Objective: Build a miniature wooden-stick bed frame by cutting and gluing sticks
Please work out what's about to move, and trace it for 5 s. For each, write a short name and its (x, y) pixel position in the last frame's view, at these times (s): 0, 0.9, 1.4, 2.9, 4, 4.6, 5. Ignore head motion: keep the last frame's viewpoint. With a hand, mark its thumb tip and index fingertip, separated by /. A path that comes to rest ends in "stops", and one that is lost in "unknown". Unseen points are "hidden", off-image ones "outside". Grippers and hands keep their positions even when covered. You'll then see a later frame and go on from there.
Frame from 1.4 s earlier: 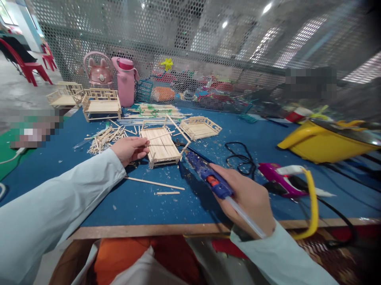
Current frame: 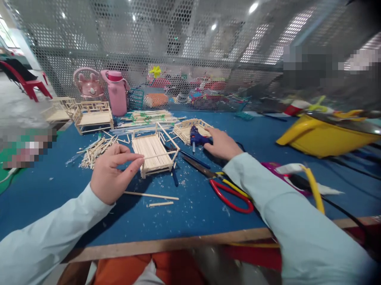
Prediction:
left hand: (141, 159)/(144, 157) (143, 160)/(146, 158) (138, 162)/(145, 158) (162, 160)/(158, 155) (157, 157)/(156, 157) (130, 147)/(131, 150) (141, 162)/(138, 157)
right hand: (206, 143)/(203, 131) (193, 142)/(188, 139) (194, 143)/(188, 140) (171, 161)/(172, 163) stops

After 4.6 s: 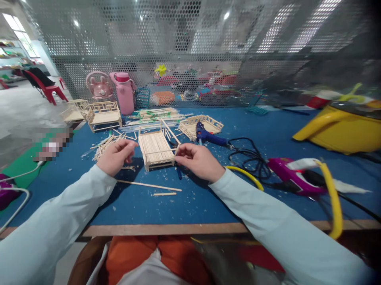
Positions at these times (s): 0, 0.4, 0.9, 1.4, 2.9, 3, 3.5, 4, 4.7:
miniature wooden-stick bed frame: (157, 148) (157, 148) (157, 148) (157, 148) (157, 148) (157, 148) (157, 148) (158, 148) (151, 133)
left hand: (137, 142)/(138, 146) (147, 157)/(144, 152) (145, 156)/(146, 155) (139, 157)/(145, 154) (136, 147)/(136, 151) (134, 146)/(136, 146) (121, 133)/(126, 130) unknown
right hand: (174, 158)/(177, 157) (175, 157)/(176, 159) (174, 158)/(176, 159) (174, 157)/(176, 159) (229, 171)/(227, 175) (228, 167)/(227, 171) (183, 169)/(183, 166) (174, 164)/(175, 163) (174, 131)/(173, 128)

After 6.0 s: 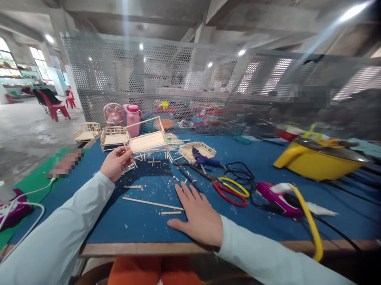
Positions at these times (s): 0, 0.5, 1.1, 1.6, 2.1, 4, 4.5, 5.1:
miniature wooden-stick bed frame: (148, 142) (148, 138) (149, 140) (150, 142) (151, 143) (149, 138) (149, 138) (158, 148)
red-handled scissors: (214, 183) (214, 183) (214, 183) (227, 189) (234, 194) (220, 185) stops
yellow-handled scissors: (229, 184) (229, 184) (229, 184) (231, 184) (239, 189) stops
slim dark blue tool: (192, 180) hidden hidden (188, 174) hidden (206, 186) stops
left hand: (136, 151)/(130, 151) (133, 150)/(128, 150) (135, 151)/(130, 151) (136, 152)/(131, 151) (137, 152)/(132, 152) (134, 149)/(130, 148) (135, 148)/(131, 148) (144, 156)/(139, 155)
right hand: (168, 219)/(175, 184) (158, 166)/(157, 155) (173, 171)/(175, 167) (191, 174)/(193, 177) (200, 179)/(202, 179) (139, 179)/(153, 161) (149, 205)/(160, 175) (164, 189)/(166, 174)

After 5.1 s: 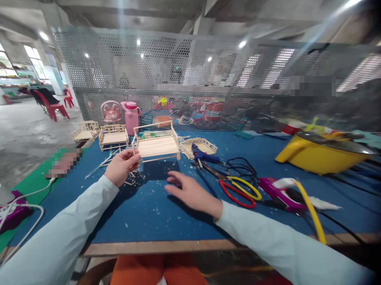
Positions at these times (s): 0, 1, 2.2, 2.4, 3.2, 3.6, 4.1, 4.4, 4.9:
miniature wooden-stick bed frame: (157, 146) (158, 145) (163, 161) stops
left hand: (143, 155)/(138, 154) (143, 155)/(139, 155) (156, 167)/(150, 165) (154, 167)/(148, 160) (173, 204)/(166, 170) (140, 183)/(148, 174) (104, 153)/(100, 146) (139, 150)/(141, 149) (147, 162)/(148, 159)
right hand: (165, 188)/(166, 172) (160, 193)/(162, 198) (172, 267)/(165, 274) (175, 240)/(166, 245) unknown

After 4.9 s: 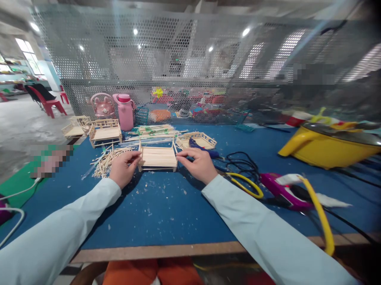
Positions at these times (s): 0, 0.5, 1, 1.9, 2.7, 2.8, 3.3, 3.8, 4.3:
left hand: (140, 157)/(141, 154) (139, 156)/(142, 154) (122, 147)/(124, 142) (176, 215)/(184, 197) (139, 180)/(138, 194) (122, 176)/(119, 187) (111, 146)/(111, 142) (117, 155)/(117, 154) (143, 173)/(141, 169)
right hand: (178, 156)/(176, 158) (178, 156)/(176, 158) (184, 154)/(185, 141) (154, 179)/(161, 186) (180, 181)/(170, 156) (188, 170)/(182, 153) (171, 169)/(176, 171) (186, 170)/(183, 164) (159, 176)/(153, 171)

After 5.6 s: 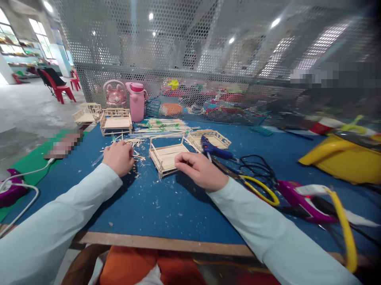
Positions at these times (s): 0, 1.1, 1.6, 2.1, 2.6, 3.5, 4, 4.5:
left hand: (131, 155)/(132, 156) (157, 160)/(153, 169) (106, 127)/(101, 133) (156, 167)/(157, 159) (156, 169)/(153, 162) (167, 183)/(158, 193) unknown
right hand: (174, 166)/(176, 171) (171, 168)/(168, 174) (171, 176)/(174, 180) (167, 170)/(164, 162) (164, 166)/(157, 168) (163, 184)/(155, 184) (165, 167)/(163, 168) (150, 209)/(157, 203)

